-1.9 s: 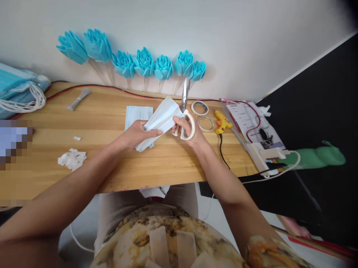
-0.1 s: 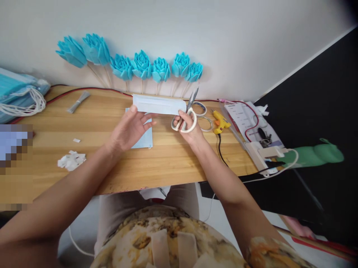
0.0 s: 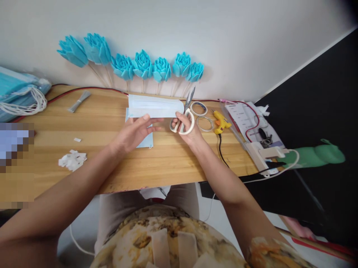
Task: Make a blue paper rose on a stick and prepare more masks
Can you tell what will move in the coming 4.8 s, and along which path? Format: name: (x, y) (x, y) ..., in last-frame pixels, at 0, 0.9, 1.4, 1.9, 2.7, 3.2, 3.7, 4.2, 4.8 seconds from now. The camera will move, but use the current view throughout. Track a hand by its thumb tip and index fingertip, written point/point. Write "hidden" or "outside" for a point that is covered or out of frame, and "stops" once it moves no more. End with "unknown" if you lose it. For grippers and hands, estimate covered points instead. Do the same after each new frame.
light blue face mask: (156, 107) (148, 117) (127, 108) (124, 106) (137, 112) (138, 110) stops
white-handled scissors: (186, 114) (180, 114) (172, 117) (166, 124) stops
left hand: (152, 114)/(154, 116) (156, 121)/(147, 136) (136, 99)/(140, 110) (132, 96)/(138, 110) (148, 107)/(140, 127) (148, 108)/(140, 128) (147, 108)/(140, 126) (146, 108)/(139, 126) (147, 108)/(142, 124)
right hand: (174, 111)/(178, 115) (166, 118)/(172, 120) (164, 121)/(162, 116) (158, 128)/(155, 124) (159, 126)/(154, 125) (159, 127)/(155, 126) (157, 129)/(157, 129) stops

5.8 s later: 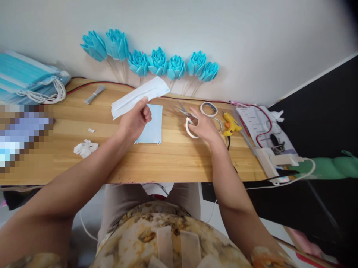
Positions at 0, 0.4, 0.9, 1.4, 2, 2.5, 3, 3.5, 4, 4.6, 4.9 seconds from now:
light blue face mask: (140, 96) (148, 109) (153, 114) (172, 112) (172, 115) (170, 115) (158, 114) (159, 114) (160, 115) (155, 111) (155, 111)
white-handled scissors: (189, 119) (190, 120) (192, 128) stops
left hand: (149, 92)/(145, 106) (160, 104)/(153, 124) (166, 112)/(154, 128) (169, 114)/(166, 125) (172, 119)/(167, 130) (169, 119)/(166, 130) (165, 114)/(160, 125) (169, 115)/(161, 127) (174, 118)/(162, 127) (166, 109)/(157, 124) (167, 109)/(157, 125)
right hand: (185, 125)/(187, 109) (190, 119)/(191, 116) (172, 117)/(169, 123) (182, 111)/(187, 119) (181, 112)/(181, 121) (175, 117)/(178, 123) (180, 112)/(178, 121) (174, 116)/(177, 127) (174, 116)/(176, 127) (183, 110)/(183, 116) (181, 112)/(181, 116)

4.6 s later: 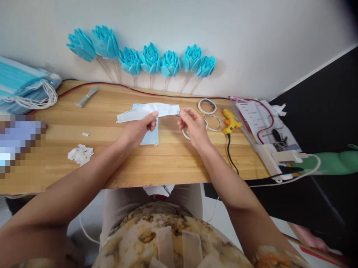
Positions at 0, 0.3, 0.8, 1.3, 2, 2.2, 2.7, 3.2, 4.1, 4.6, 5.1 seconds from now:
light blue face mask: (149, 112) (149, 112) (153, 115) (159, 111) (163, 112) (163, 113) (165, 110) (163, 108) (165, 106) (165, 116) (169, 127)
left hand: (161, 109)/(152, 125) (162, 109)/(152, 126) (164, 115)/(155, 131) (154, 104)/(155, 121) (160, 118)/(158, 129) (160, 119)/(158, 129) (159, 112)/(156, 125) (153, 107)/(152, 119) (162, 113)/(159, 113) (157, 105)/(163, 104) (164, 116)/(162, 106)
right hand: (178, 109)/(179, 116) (177, 112)/(177, 116) (171, 115)/(174, 124) (176, 109)/(180, 121) (179, 108)/(182, 116) (176, 111)/(181, 118) (184, 104)/(181, 116) (190, 100)/(184, 110) (189, 101)/(189, 108) (187, 102)/(187, 110) (186, 104)/(186, 112)

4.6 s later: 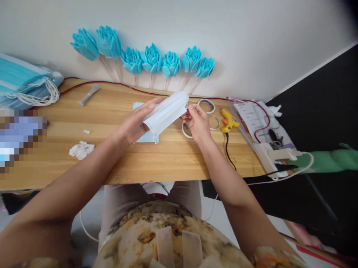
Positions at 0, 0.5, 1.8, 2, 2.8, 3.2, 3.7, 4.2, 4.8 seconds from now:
light blue face mask: (166, 114) (169, 125) (168, 132) (167, 133) (171, 128) (172, 132) (172, 135) (170, 139) (170, 139)
thin white nose wire: hidden hidden (194, 105) (197, 105) (175, 126) (175, 117) (187, 110) (177, 114) (172, 121)
left hand: (159, 103)/(164, 102) (165, 114)/(163, 105) (160, 127)/(159, 103) (157, 127)/(157, 104) (176, 158)/(182, 153) (170, 174)/(181, 162) (177, 163)/(184, 160) (173, 133)/(172, 138) (172, 130)/(166, 132)
right hand: (187, 100)/(187, 109) (186, 103)/(186, 111) (194, 100)/(194, 106) (205, 97)/(202, 104) (173, 114)/(174, 119) (173, 112)/(174, 115) (187, 102)/(185, 110) (175, 111)/(175, 116) (170, 116)/(174, 120)

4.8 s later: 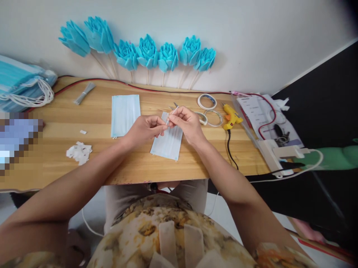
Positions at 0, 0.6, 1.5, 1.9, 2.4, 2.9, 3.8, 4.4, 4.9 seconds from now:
light blue face mask: (168, 138) (168, 138) (168, 138) (168, 138) (168, 138) (168, 138) (170, 137) (148, 102) (129, 92)
small stack of flat blue masks: (125, 115) (125, 115) (125, 115) (125, 115) (125, 115) (125, 115) (125, 115) (125, 115) (135, 130)
thin white nose wire: (169, 119) (158, 101) hidden hidden hidden hidden hidden hidden hidden
left hand: (170, 129)/(163, 131) (152, 111)/(151, 114) (87, 98)/(81, 94) (88, 96)/(85, 91) (84, 95)/(83, 92) (151, 104)/(155, 88) (165, 125)/(170, 117) (152, 102)/(150, 97) (136, 90)/(135, 85)
right hand: (167, 114)/(171, 118) (176, 104)/(177, 109) (177, 103)/(178, 109) (176, 103)/(177, 109) (179, 101)/(179, 107) (184, 102)/(181, 108) (177, 119)/(172, 114) (179, 103)/(175, 102) (138, 132)/(138, 124)

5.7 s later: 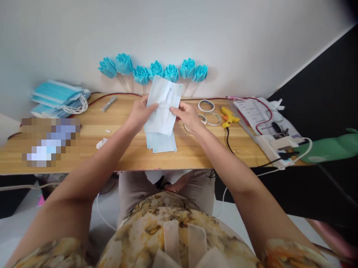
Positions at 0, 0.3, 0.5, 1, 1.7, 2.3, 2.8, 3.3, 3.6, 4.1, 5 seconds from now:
light blue face mask: (163, 106) (139, 118) (138, 120) (138, 117) (142, 111) (149, 116) (134, 121) (138, 116) stops
small stack of flat blue masks: (162, 140) (162, 134) (163, 136) (163, 136) (163, 136) (163, 136) (161, 135) (158, 131) (160, 128) (163, 127) (163, 128)
left hand: (158, 106)/(157, 100) (136, 116)/(135, 108) (135, 115)/(129, 103) (147, 135)/(150, 133) (140, 125)/(139, 121) (143, 129)/(140, 125) (128, 125)/(123, 116) (138, 134)/(140, 130) (140, 135)/(140, 134) (136, 132)/(139, 128) (162, 113)/(162, 105)
right hand: (168, 108)/(170, 111) (166, 118)/(165, 115) (160, 123)/(160, 114) (144, 108)/(148, 109) (150, 97)/(154, 103) (157, 99)/(159, 106) (156, 120)/(155, 113) (163, 121)/(163, 115) (167, 119)/(164, 113) (172, 109)/(166, 102) (173, 119)/(170, 111)

